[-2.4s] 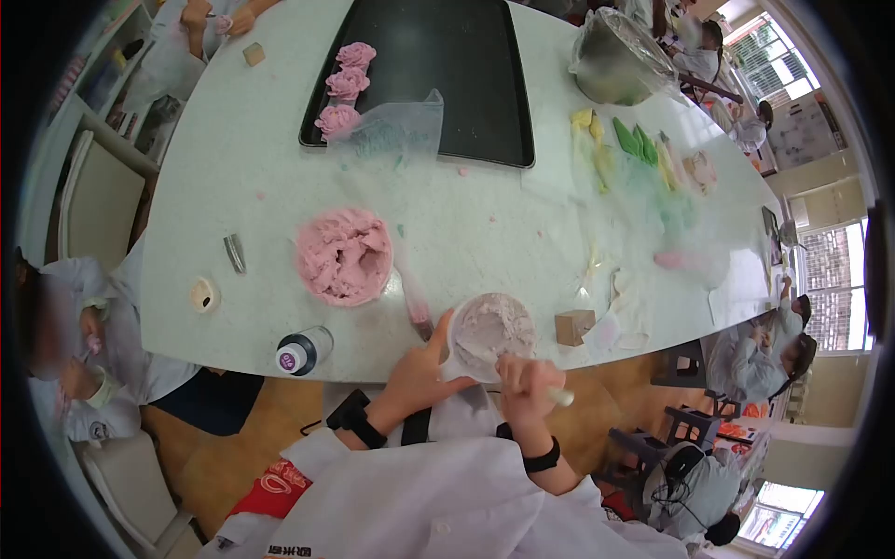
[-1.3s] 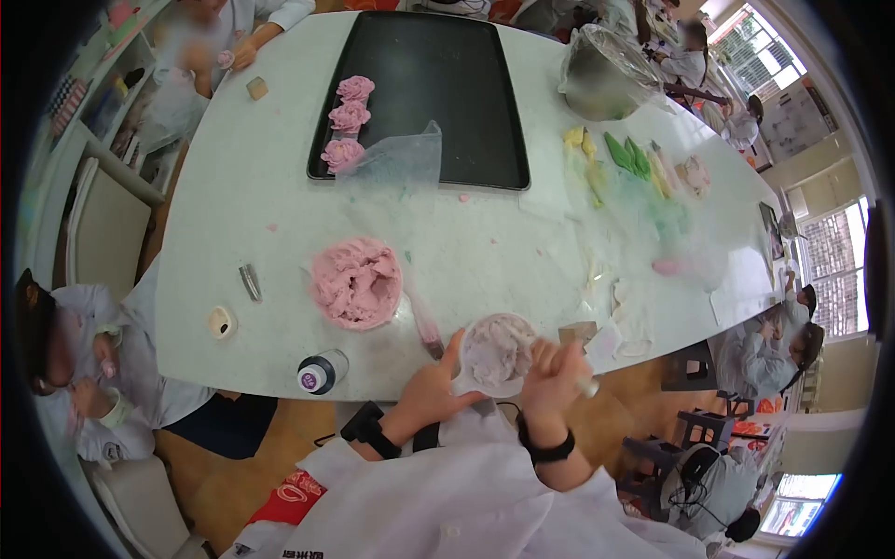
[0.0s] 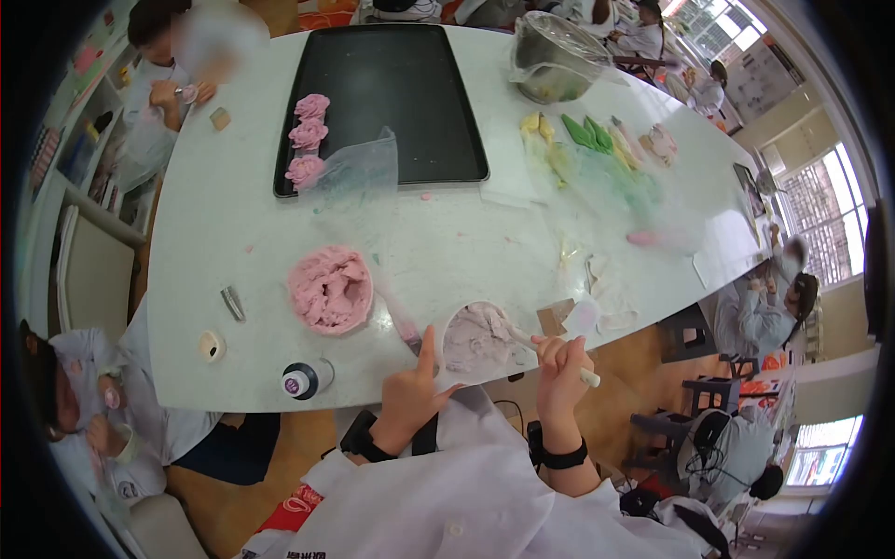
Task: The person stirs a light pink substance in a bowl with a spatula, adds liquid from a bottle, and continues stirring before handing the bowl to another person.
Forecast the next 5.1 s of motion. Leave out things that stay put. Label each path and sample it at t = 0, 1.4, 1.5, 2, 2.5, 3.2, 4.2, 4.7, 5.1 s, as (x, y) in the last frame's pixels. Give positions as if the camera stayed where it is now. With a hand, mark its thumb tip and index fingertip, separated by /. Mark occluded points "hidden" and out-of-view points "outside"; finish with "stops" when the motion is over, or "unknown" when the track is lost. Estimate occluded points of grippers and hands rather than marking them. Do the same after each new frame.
white spatula: (537, 347) (551, 366) (546, 362) (504, 389) (503, 401) (527, 425) (544, 373) (579, 375) (536, 343)
right hand: (583, 336)/(563, 368) (615, 336)/(602, 377) (613, 329)/(599, 372) (504, 417)/(520, 418) (498, 440)/(527, 438) (519, 472)/(547, 466) (613, 356)/(585, 385) (652, 361)/(622, 385) (614, 349)/(581, 368)

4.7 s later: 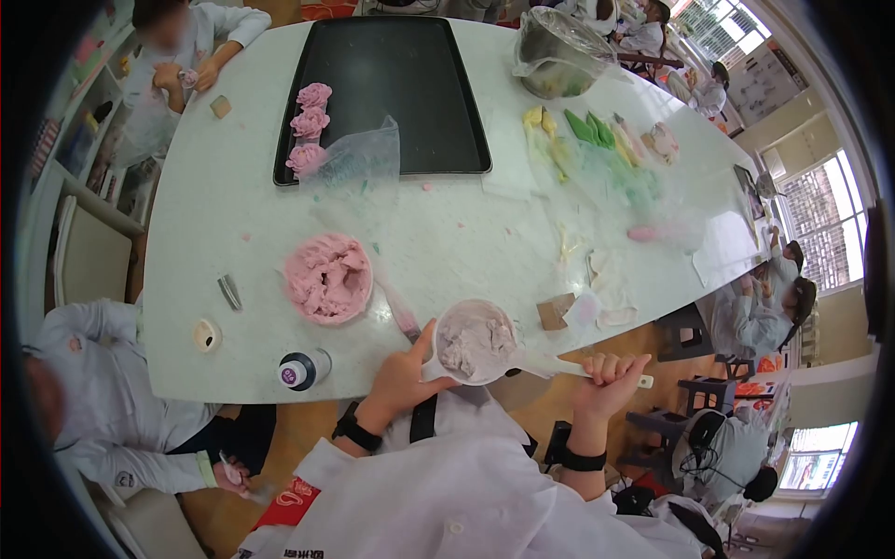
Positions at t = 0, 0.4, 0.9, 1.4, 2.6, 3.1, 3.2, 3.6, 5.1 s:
white spatula: (579, 370) (538, 335) (485, 401) (528, 339) (483, 373) (511, 335) (516, 338) (493, 329) (520, 316)
right hand: (653, 358)/(622, 380) (618, 343)/(584, 362) (472, 433)/(488, 434) (548, 339)/(551, 359) (465, 392)/(478, 393) (545, 319)/(541, 350) (539, 331)/(537, 355) (493, 316)/(494, 340) (532, 274)/(520, 307)

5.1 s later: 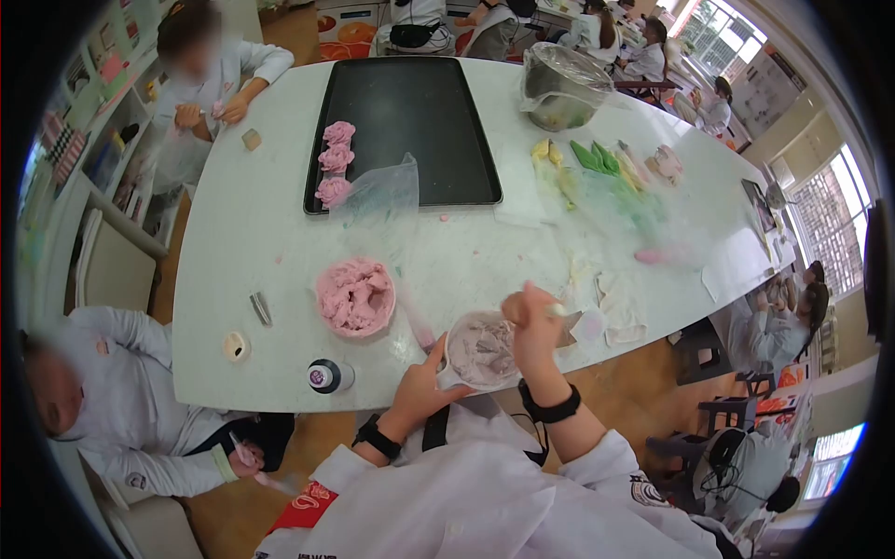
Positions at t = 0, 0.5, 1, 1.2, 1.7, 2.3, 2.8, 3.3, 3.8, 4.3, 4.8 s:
white spatula: (526, 324) (516, 367) (497, 366) (516, 376) (494, 343) (515, 355) (522, 347) (530, 358) (536, 349) (505, 326) (501, 339)
right hand: (535, 286)/(526, 316) (513, 389)/(525, 391) (479, 370)/(493, 384) (512, 408)/(530, 404) (465, 335)/(482, 355) (537, 334)/(538, 367) (518, 318)/(526, 352) (521, 344)/(535, 376) (562, 316)/(564, 354) (512, 282)/(513, 316) (504, 359)/(499, 349)

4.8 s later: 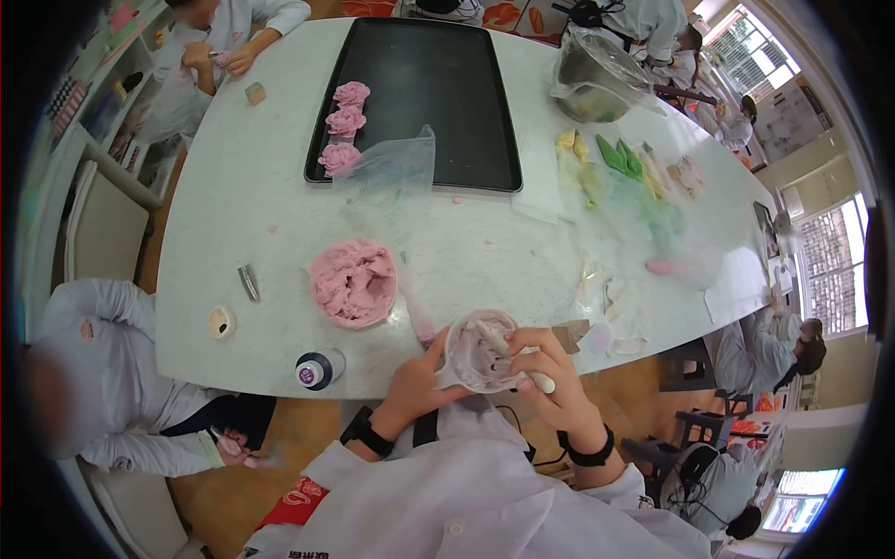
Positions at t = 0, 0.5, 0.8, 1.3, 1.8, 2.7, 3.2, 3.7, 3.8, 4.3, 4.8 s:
white plastic cup of pale pink cream: (482, 351) (497, 356) (500, 358) (501, 365) (499, 360) (500, 351) (496, 357) (497, 358) (502, 363) (503, 365) (499, 354)
white spatula: (515, 358) (528, 363) (545, 343) (554, 367) (529, 388) (520, 395) (529, 340) (525, 380) (538, 368) (529, 394) (527, 367)
left hand: (474, 392)/(449, 325) (481, 400)/(454, 334) (481, 398)/(462, 333) (470, 404)/(471, 347) (463, 383)/(480, 333) (470, 387)/(472, 330) (482, 401)/(460, 335) (483, 399)/(463, 332) (487, 404)/(469, 338) (490, 408)/(468, 343) (484, 395)/(460, 331)
right hand: (515, 380)/(512, 369) (545, 392)/(544, 368) (569, 351)/(569, 339) (568, 393)/(571, 385) (511, 394)/(520, 410) (512, 398)/(527, 423) (549, 354)/(551, 344) (520, 386)/(525, 404) (532, 376)/(545, 380) (522, 405)/(535, 406) (543, 380)/(548, 378)

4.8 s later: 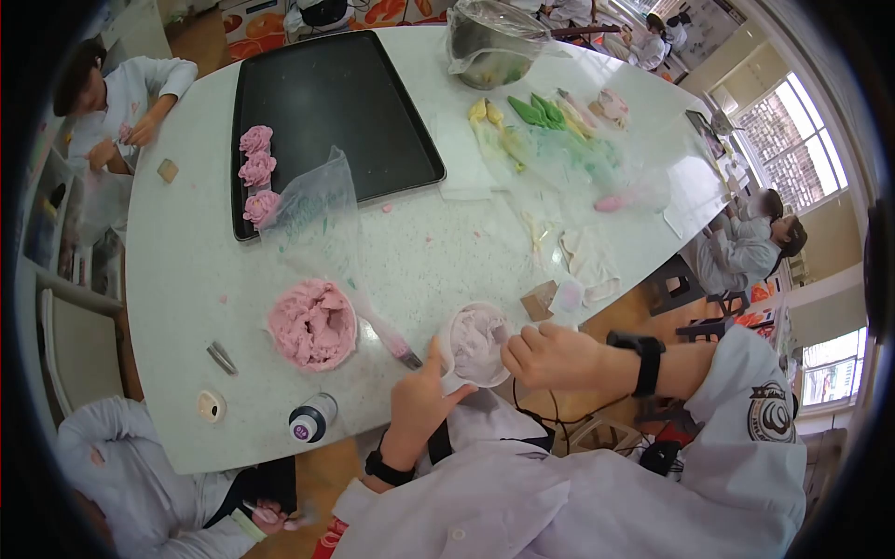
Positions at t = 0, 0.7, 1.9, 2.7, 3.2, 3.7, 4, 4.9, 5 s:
white plastic cup of pale pink cream: (475, 345) (484, 357) (484, 366) (487, 364) (487, 362) (485, 360) (482, 360) (477, 368) (479, 382)
white spatula: (505, 349) (523, 373) (534, 349) (521, 326) (522, 391) (496, 337) (513, 334) (491, 355) (481, 359)
left hand: (475, 389)/(430, 336) (481, 398)/(444, 349) (484, 412)/(447, 363) (480, 404)/(451, 345) (464, 397)/(450, 349) (473, 398)/(446, 333) (474, 408)/(444, 351) (458, 400)/(440, 338) (460, 411)/(446, 349)
right hand: (526, 357)/(529, 353) (517, 374)/(530, 392) (555, 363)/(546, 349) (527, 331)/(545, 318) (525, 399)/(537, 410) (516, 331)/(518, 321) (516, 336)/(535, 340) (520, 356)/(524, 350) (510, 347)/(519, 342)

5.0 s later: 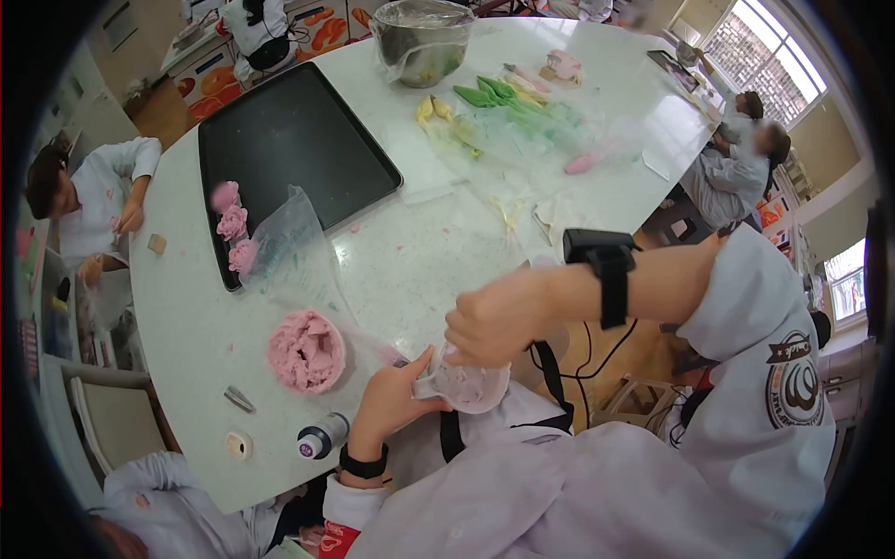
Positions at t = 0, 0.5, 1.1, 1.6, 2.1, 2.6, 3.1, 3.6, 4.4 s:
white plastic cup of pale pink cream: (467, 375) (458, 359) (466, 361) (467, 350) (459, 343) (456, 342) (452, 345) (453, 344) (482, 344)
white spatula: (450, 354) (490, 322) (507, 362) (530, 360) (548, 359) (510, 333) (524, 343) (580, 345) (528, 308)
left hand: (452, 406)/(429, 349) (457, 404)/(417, 352) (457, 401)/(426, 349) (459, 390)/(417, 341) (458, 381)/(414, 336) (452, 380)/(411, 333) (449, 383)/(411, 337) (450, 383)/(415, 336) (478, 385)/(441, 335)
right hand: (479, 335)/(484, 329) (521, 327)/(506, 312) (512, 373)/(522, 383) (543, 368)/(559, 368) (568, 368)/(580, 365) (546, 345)/(517, 328) (571, 354)/(527, 340) (611, 357)/(586, 340) (566, 320)/(539, 297)

